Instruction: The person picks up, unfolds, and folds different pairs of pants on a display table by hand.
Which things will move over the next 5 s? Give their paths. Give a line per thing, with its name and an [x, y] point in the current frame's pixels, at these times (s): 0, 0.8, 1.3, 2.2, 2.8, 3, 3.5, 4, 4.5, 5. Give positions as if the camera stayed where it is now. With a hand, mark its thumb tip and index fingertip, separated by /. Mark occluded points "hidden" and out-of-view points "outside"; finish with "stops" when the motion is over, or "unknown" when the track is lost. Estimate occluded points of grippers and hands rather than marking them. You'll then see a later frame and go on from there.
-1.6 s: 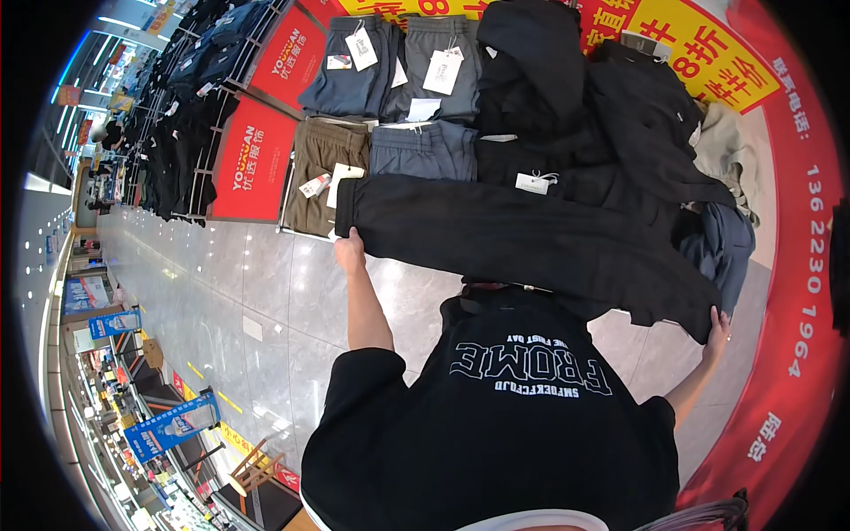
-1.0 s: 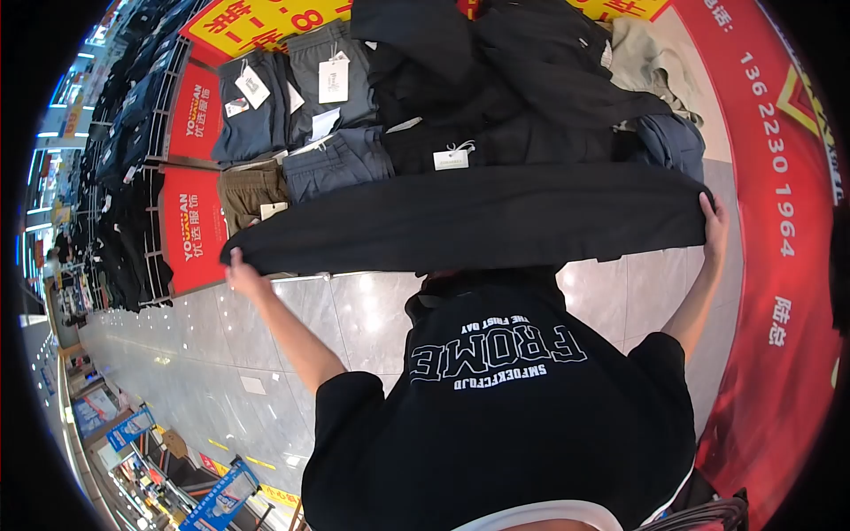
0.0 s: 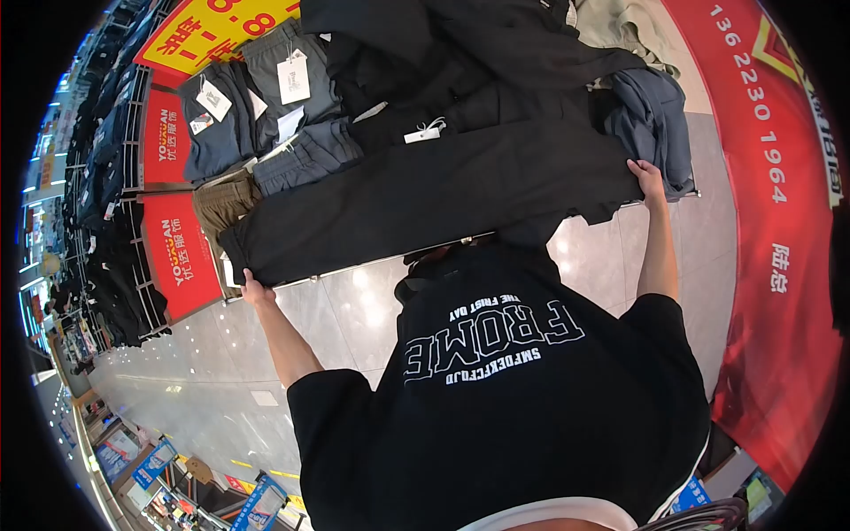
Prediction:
black jogger pants: [432, 192] [390, 203] [359, 216] [423, 200] [398, 192] [416, 239] [380, 168] [431, 320] [441, 320] [460, 306]
left hand: [243, 265]/[245, 267] [228, 254]/[224, 254] [248, 230]/[242, 238] [383, 208]/[364, 204] [381, 232]/[374, 224] [371, 345]/[357, 326] [312, 279]/[297, 255] [375, 181]/[380, 158] [422, 348]/[453, 245] [471, 269]/[469, 233]
right hand: [629, 158]/[628, 164] [391, 217]/[406, 207] [447, 203]/[453, 192] [474, 188]/[488, 172] [477, 177]/[478, 164] [497, 160]/[488, 138] [538, 164]/[535, 128] [521, 315]/[533, 307] [525, 305]/[502, 301] [520, 302]/[505, 292]

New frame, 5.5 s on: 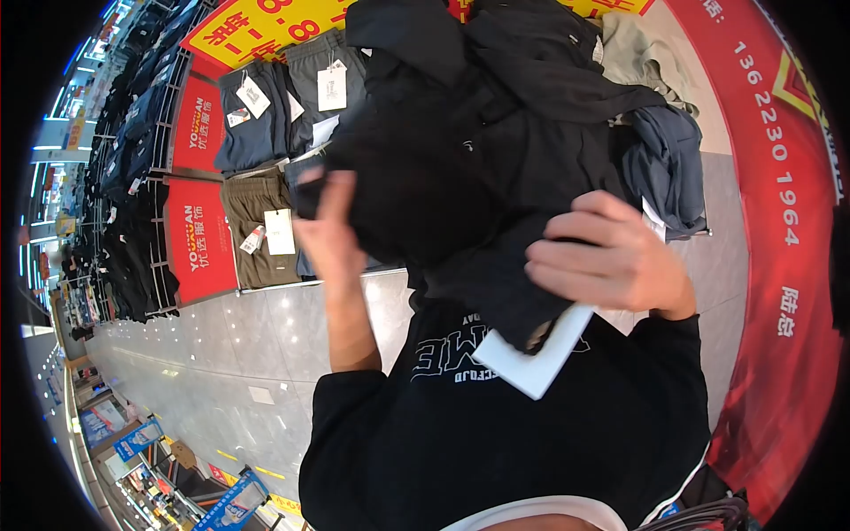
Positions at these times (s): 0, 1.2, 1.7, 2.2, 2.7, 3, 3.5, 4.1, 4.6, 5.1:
black jogger pants: [432, 212] [465, 212] [465, 213] [461, 207] [444, 213] [452, 211] [434, 199] [379, 224] [394, 210] [407, 205]
left hand: [343, 177]/[336, 167] [403, 223]/[384, 216] [372, 224]/[371, 222] [402, 219]/[393, 217] [361, 236]/[345, 233] [418, 232]/[394, 223] [213, 278]/[215, 271] [214, 267]/[216, 264] [253, 231]/[257, 230] [245, 218]/[245, 218]
right hand: [572, 281]/[557, 261] [584, 205]/[612, 195] [580, 205]/[607, 193] [582, 196]/[578, 173] [577, 190]/[581, 176] [563, 180]/[572, 168] [642, 157]/[644, 132] [662, 146]/[659, 136] [616, 154]/[626, 155] [624, 163]/[628, 153]

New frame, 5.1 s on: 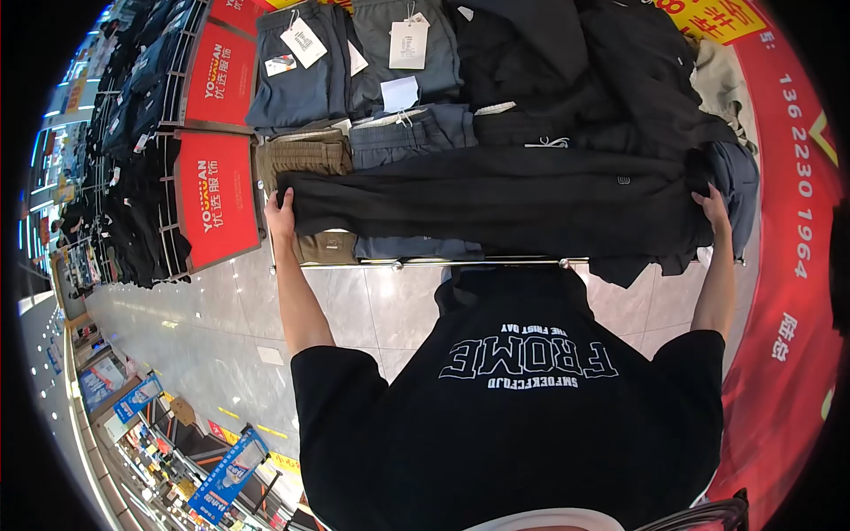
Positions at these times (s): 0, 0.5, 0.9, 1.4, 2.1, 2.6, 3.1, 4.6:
black jogger pants: [498, 199] [499, 176] [497, 174] [500, 194] [503, 213] [540, 209] [545, 205] [608, 221]
left hand: [289, 189]/[287, 187] [284, 172]/[284, 172] [301, 194]/[299, 190] [273, 226]/[265, 215] [309, 243]/[299, 249] [322, 268]/[324, 274] [322, 268]/[332, 257] [490, 216]/[487, 210]
right hand: [695, 192]/[698, 181] [698, 188]/[704, 181] [697, 181]/[705, 164] [577, 163]/[585, 146] [584, 152]/[589, 149] [677, 183]/[691, 180] [696, 219]/[696, 232] [719, 224]/[726, 202]

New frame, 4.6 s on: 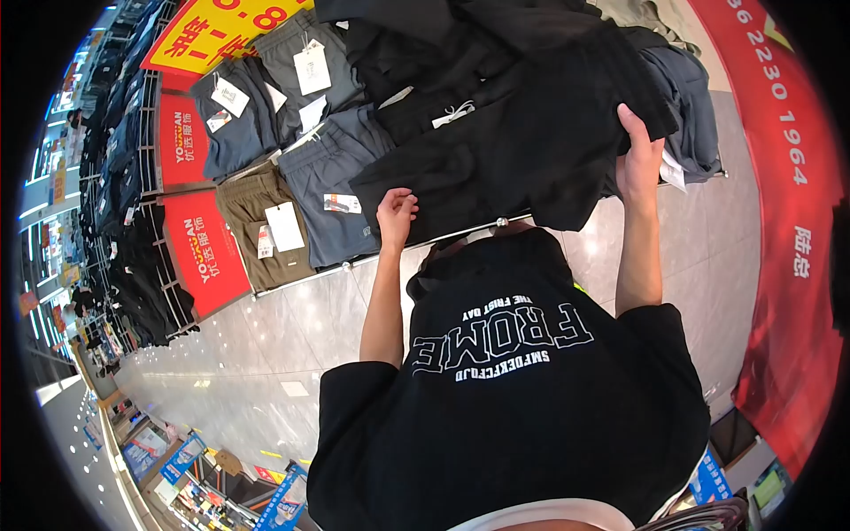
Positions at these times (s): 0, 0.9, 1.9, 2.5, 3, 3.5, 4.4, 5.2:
black jogger pants: [511, 159] [533, 144] [551, 164] [516, 188] [487, 218] [459, 213] [470, 145] [328, 279]
left hand: [414, 195]/[412, 192] [391, 197]/[385, 184] [477, 217]/[444, 217] [304, 227]/[311, 214] [294, 274]/[302, 260] [299, 266]/[291, 279] [319, 193]/[324, 182] [230, 232]/[273, 249]
right hand: [624, 108]/[629, 83] [697, 119]/[683, 97] [698, 137]/[685, 115] [738, 169]/[725, 145] [692, 151]/[681, 141] [665, 149]/[658, 149] [566, 182]/[533, 80] [364, 162]/[340, 201]

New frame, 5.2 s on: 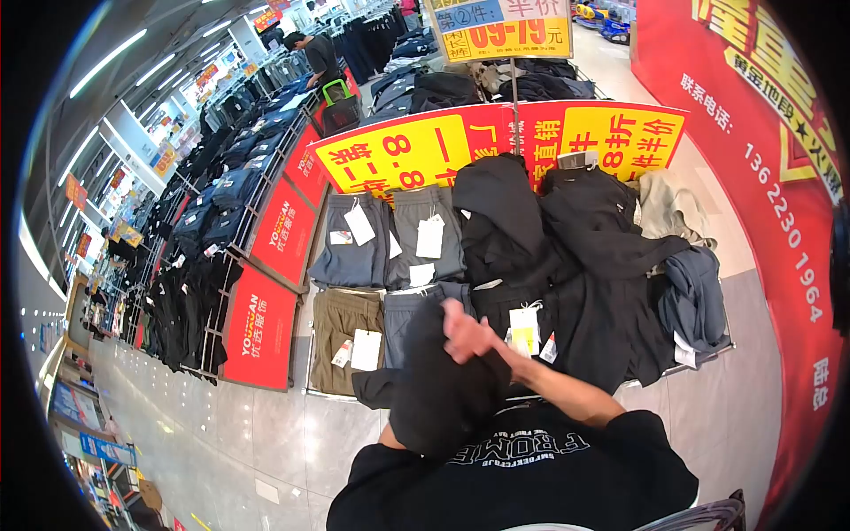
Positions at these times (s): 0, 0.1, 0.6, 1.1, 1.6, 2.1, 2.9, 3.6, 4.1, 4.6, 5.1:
black jogger pants: [445, 378] [423, 367] [388, 332] [363, 320] [377, 324] [363, 325] [415, 343] [428, 352] [391, 358] [392, 382] [390, 385]
left hand: [429, 314]/[450, 335] [403, 300]/[408, 307] [336, 242]/[338, 245] [273, 229]/[274, 227] [335, 214]/[342, 211] [310, 209]/[316, 204] [295, 274]/[302, 267] [337, 303]/[338, 294] [321, 319]/[319, 308] [296, 345]/[291, 334] [274, 378]/[270, 370]
right hand: [483, 318]/[451, 340] [483, 338]/[451, 360] [459, 376]/[459, 350] [469, 364]/[462, 367] [424, 314]/[423, 287] [469, 387]/[440, 370] [581, 358]/[574, 351] [568, 360]/[570, 357] [501, 358]/[507, 344] [482, 356]/[485, 351] [514, 354]/[509, 347]

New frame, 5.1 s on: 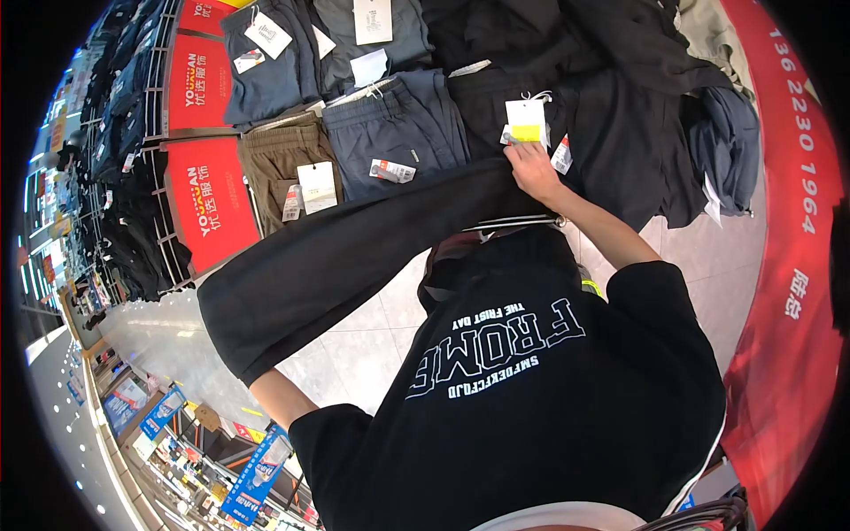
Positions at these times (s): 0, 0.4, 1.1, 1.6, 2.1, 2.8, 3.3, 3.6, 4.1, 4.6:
black jogger pants: [359, 246] [372, 235] [364, 237] [367, 240] [395, 223] [513, 139] [495, 133] [508, 134] [563, 140] [561, 147]
left hand: [222, 300]/[213, 290] [225, 302]/[218, 293] [226, 296]/[220, 286] [226, 298]/[219, 288] [218, 296]/[213, 284] [270, 203]/[287, 178] [303, 195]/[308, 206] [310, 184]/[312, 196] [303, 192]/[282, 212] [269, 210]/[262, 214]
right hand: [516, 164]/[510, 155] [563, 169]/[557, 161] [502, 166]/[509, 154] [518, 174]/[523, 173] [608, 129]/[591, 126] [727, 168]/[713, 167] [717, 173]/[706, 168] [734, 166]/[720, 161] [743, 164]/[733, 169] [724, 148]/[718, 160]

